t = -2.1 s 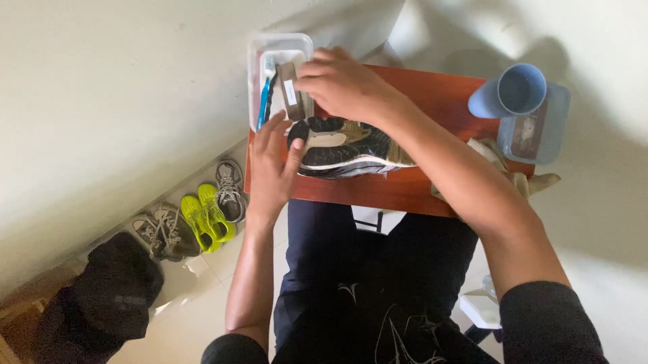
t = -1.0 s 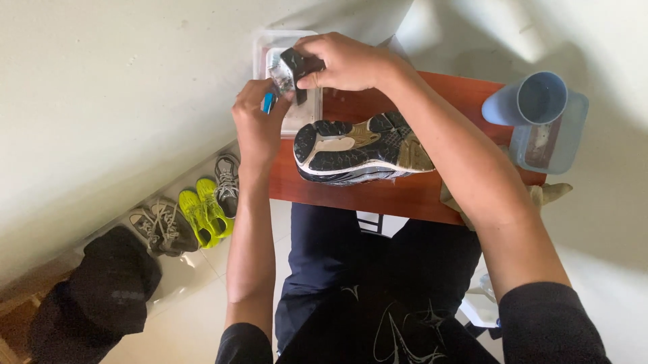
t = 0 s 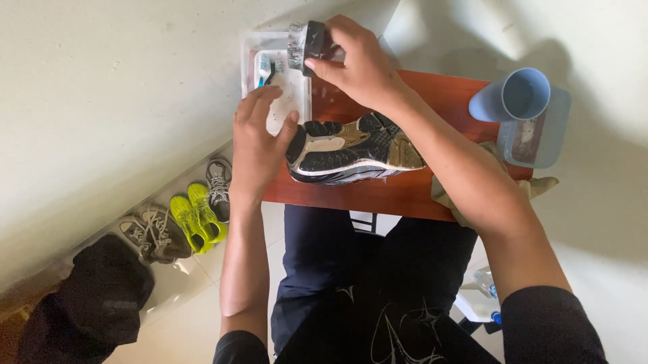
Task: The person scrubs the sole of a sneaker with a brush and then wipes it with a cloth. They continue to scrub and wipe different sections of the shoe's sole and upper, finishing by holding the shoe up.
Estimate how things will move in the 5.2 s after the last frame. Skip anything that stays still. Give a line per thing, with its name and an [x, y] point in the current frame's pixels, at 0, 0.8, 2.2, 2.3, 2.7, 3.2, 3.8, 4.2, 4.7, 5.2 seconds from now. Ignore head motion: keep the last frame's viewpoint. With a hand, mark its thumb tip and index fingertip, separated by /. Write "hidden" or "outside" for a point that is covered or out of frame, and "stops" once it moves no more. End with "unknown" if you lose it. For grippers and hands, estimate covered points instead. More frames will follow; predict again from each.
dark scrub brush: [310, 48] [293, 55] [291, 61] [297, 57] [350, 48] [545, 94] [548, 132] [576, 131] [610, 166] [439, 155]
sneaker with black and tan sole: [356, 149] [356, 149] [356, 149] [356, 149] [356, 149] [356, 149] [356, 149] [356, 149] [357, 146] [364, 180]
left hand: [294, 112]/[281, 93] [308, 127]/[296, 104] [290, 122]/[263, 82] [288, 123]/[265, 84] [315, 95]/[305, 56] [505, 153]/[511, 89] [539, 196]/[537, 172] [526, 198]/[535, 170] [388, 167]/[383, 125] [381, 210]/[396, 177]
right hand: [309, 59]/[308, 37] [294, 69]/[292, 48] [300, 80]/[300, 58] [305, 73]/[302, 52] [362, 62]/[348, 31] [564, 120]/[551, 75] [542, 137]/[562, 135] [581, 141]/[587, 114] [628, 185]/[616, 150] [434, 168]/[447, 141]

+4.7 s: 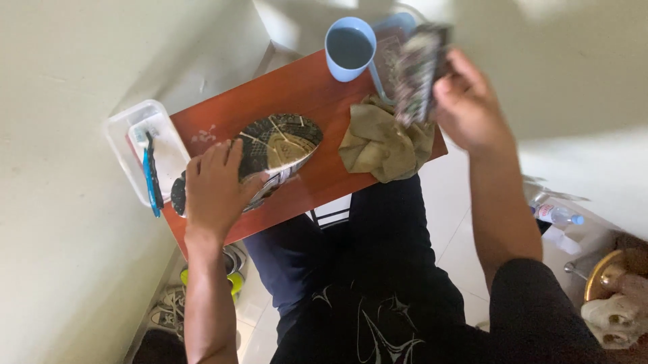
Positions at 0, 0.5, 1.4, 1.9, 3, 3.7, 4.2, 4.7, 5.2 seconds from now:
dark scrub brush: [422, 75] [299, 141] [308, 168] [303, 161] [323, 168] [311, 173] [274, 138] [314, 176] [324, 177]
sneaker with black and tan sole: [251, 165] [275, 189] [276, 189] [272, 189] [267, 188] [266, 189] [267, 192] stops
left hand: [264, 175]/[238, 143] [286, 212]/[274, 181] [293, 204]/[282, 173] [290, 201]/[278, 172] [279, 214]/[216, 186] [276, 210]/[233, 180] [292, 201]/[250, 168] [296, 200]/[254, 171] [299, 207]/[254, 172]
right hand: [438, 86]/[419, 57] [303, 154]/[297, 126] [316, 185]/[306, 159] [310, 176]/[302, 149] [327, 183]/[321, 154] [323, 188]/[313, 164] [284, 151]/[270, 124] [323, 191]/[319, 162] [329, 192]/[329, 163]

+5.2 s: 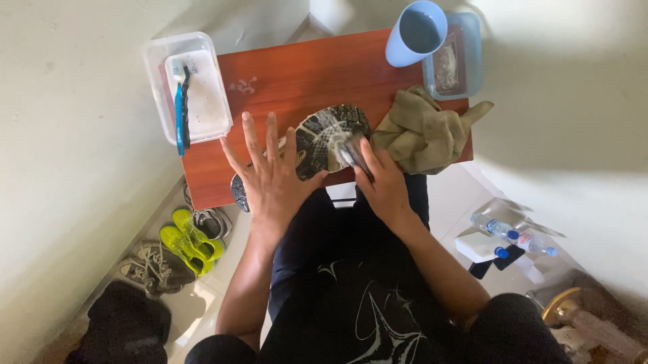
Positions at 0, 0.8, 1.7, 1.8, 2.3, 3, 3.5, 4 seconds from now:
dark scrub brush: [355, 153] [348, 142] [348, 141] [349, 138] [339, 123] [328, 111] [332, 122] [337, 130]
left hand: [326, 176]/[292, 130] [293, 220]/[216, 158] [280, 198]/[240, 166] [286, 189]/[255, 165] [304, 188]/[278, 156] [317, 174]/[299, 137] stops
right hand: [357, 169]/[364, 140] [351, 154]/[353, 123] [351, 152]/[353, 122] [353, 152]/[354, 122] [343, 133]/[346, 102] [331, 127]/[333, 94] [334, 138]/[336, 107] [340, 145]/[342, 114]

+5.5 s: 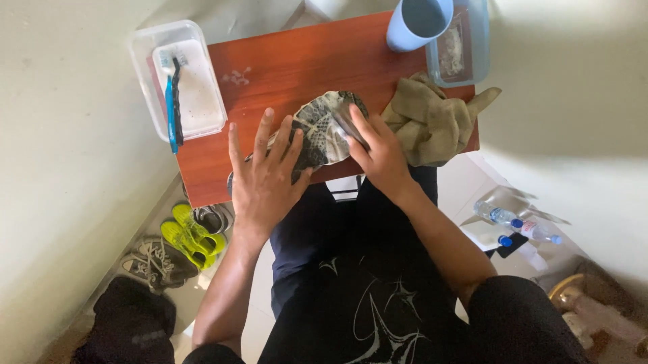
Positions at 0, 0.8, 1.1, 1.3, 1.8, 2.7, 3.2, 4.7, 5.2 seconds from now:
dark scrub brush: [349, 123] [358, 135] [340, 140] [336, 129] [321, 106] [326, 110] [311, 125] [344, 96] [345, 92]
right hand: [351, 137]/[351, 106] [360, 149]/[360, 151] [341, 156]/[343, 128] [339, 145]/[340, 114] [324, 120]/[322, 86] [328, 125]/[330, 91] [315, 138]/[311, 104] [344, 110]/[350, 77] [345, 106]/[349, 73]

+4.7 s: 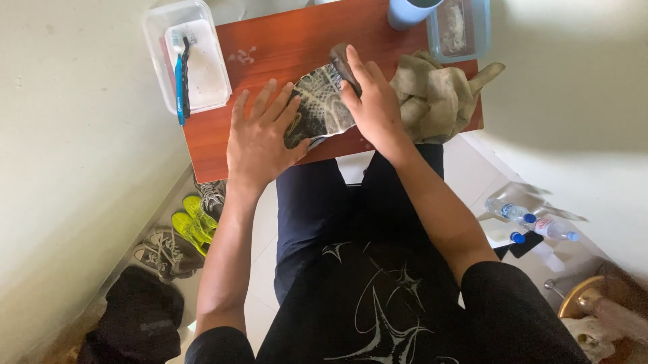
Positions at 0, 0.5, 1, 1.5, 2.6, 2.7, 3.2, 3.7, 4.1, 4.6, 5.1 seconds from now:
dark scrub brush: [345, 67] [346, 63] [342, 88] [364, 107] [366, 67] [363, 58] [378, 89] [375, 104] [362, 56] [372, 92] [367, 108]
right hand: [345, 82]/[350, 47] [346, 78]/[350, 43] [342, 101]/[343, 65] [361, 120]/[371, 89] [366, 74]/[374, 44] [363, 68]/[372, 39] [377, 89]/[392, 71] [371, 109]/[388, 86] [362, 65]/[371, 37] [372, 98]/[383, 71] [365, 119]/[377, 89]

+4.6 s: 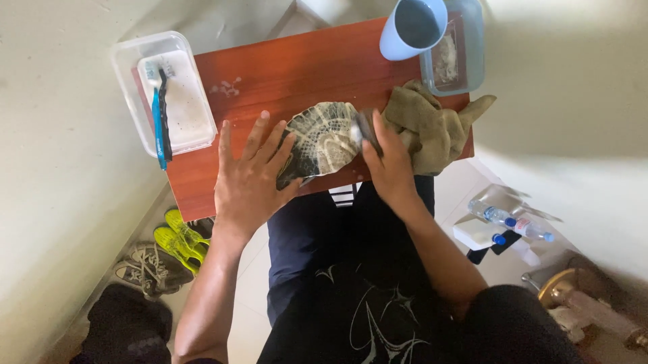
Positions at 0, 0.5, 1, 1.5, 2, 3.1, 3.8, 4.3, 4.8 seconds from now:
dark scrub brush: [366, 131] [360, 147] [345, 97] [353, 113] [296, 136] [343, 140] [348, 149] [332, 121] [367, 121]
right hand: [366, 139]/[376, 108] [359, 159]/[370, 126] [347, 110]/[352, 75] [353, 125]/[361, 93] [301, 155]/[294, 121] [342, 158]/[348, 124] [354, 164]/[350, 133] [336, 139]/[333, 106] [368, 135]/[378, 102]

